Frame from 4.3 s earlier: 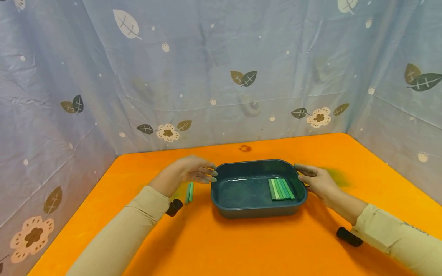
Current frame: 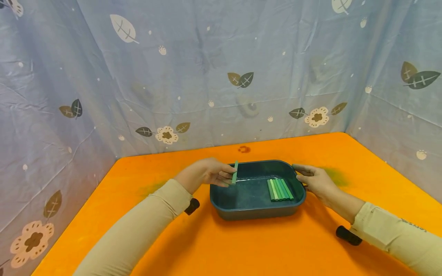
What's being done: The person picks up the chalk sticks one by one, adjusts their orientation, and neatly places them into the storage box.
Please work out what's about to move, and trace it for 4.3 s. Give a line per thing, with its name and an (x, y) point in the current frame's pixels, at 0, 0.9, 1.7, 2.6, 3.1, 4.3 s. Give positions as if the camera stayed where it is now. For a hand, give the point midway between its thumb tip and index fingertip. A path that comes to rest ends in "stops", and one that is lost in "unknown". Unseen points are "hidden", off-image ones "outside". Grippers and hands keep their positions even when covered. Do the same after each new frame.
muted green chalk stick: (235, 173) (260, 173) (264, 188) (267, 190) stops
left hand: (237, 172) (263, 173) (267, 187) (260, 172) (240, 168) (203, 183)

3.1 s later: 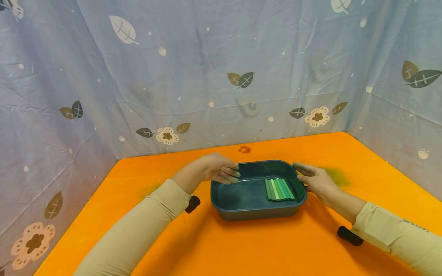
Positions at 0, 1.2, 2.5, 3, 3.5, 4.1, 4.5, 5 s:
bright mint green chalk stick: (192, 193) (192, 193) (192, 193) (189, 192) (187, 191) (195, 176) (210, 174) (230, 174)
left hand: (240, 168) (203, 184) unknown

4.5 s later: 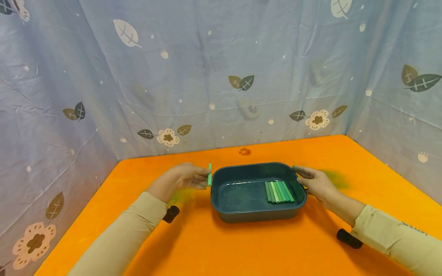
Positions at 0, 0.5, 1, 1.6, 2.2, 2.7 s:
bright mint green chalk stick: (210, 175) (230, 176) (245, 175) (257, 175) (260, 189) (264, 191)
left hand: (212, 176) (232, 176) (247, 176) (261, 177) (264, 189) (265, 191)

